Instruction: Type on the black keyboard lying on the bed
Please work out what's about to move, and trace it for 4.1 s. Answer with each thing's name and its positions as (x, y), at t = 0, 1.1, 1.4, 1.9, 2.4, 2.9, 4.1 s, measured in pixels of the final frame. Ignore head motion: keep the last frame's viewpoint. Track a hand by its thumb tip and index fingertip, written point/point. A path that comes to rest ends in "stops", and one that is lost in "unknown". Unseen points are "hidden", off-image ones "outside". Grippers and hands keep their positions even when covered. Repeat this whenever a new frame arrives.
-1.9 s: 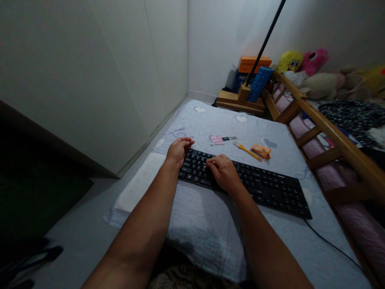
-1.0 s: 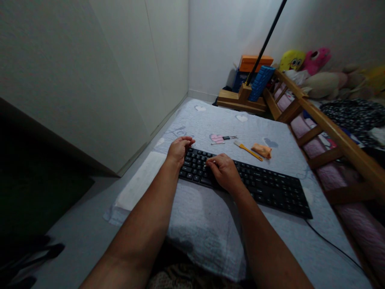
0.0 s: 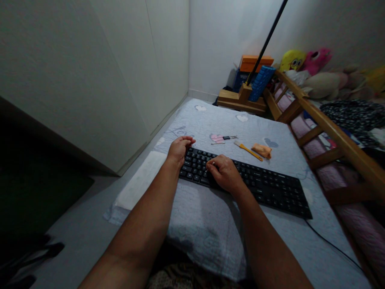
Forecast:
right hand: (208, 165)/(206, 170) (206, 163)/(202, 165) (204, 162)/(201, 164) (201, 162)/(197, 164) (205, 162)/(201, 165) (205, 163)/(202, 166) (203, 165)/(199, 168)

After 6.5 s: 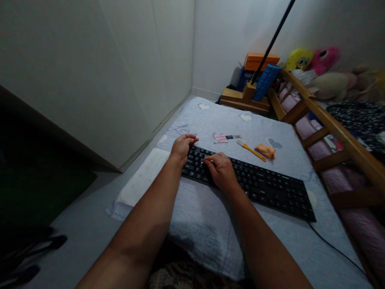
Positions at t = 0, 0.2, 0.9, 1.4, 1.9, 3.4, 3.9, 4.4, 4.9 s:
small cotton swab: (209, 161) (206, 161) (204, 164) (205, 159) (204, 157) (200, 160) (200, 163) (205, 163) (205, 161)
right hand: (206, 161)/(202, 163) (203, 161)/(200, 163) (202, 163)/(198, 165) (202, 159)/(198, 161) (200, 158)/(197, 160) (197, 160)/(193, 162) (197, 163)/(194, 165) (202, 162)/(198, 166) (202, 161)/(198, 165)

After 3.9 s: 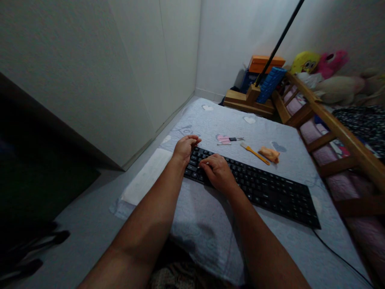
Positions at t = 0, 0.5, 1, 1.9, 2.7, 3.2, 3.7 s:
small cotton swab: (203, 165) (208, 165) (208, 163) (206, 160) (201, 155) (198, 156) (194, 155)
right hand: (201, 164)/(198, 167) (205, 164)/(202, 168) (206, 163)/(202, 166) (203, 161)/(199, 162) (198, 157)/(194, 159) (195, 157)/(192, 159) (191, 157)/(188, 158)

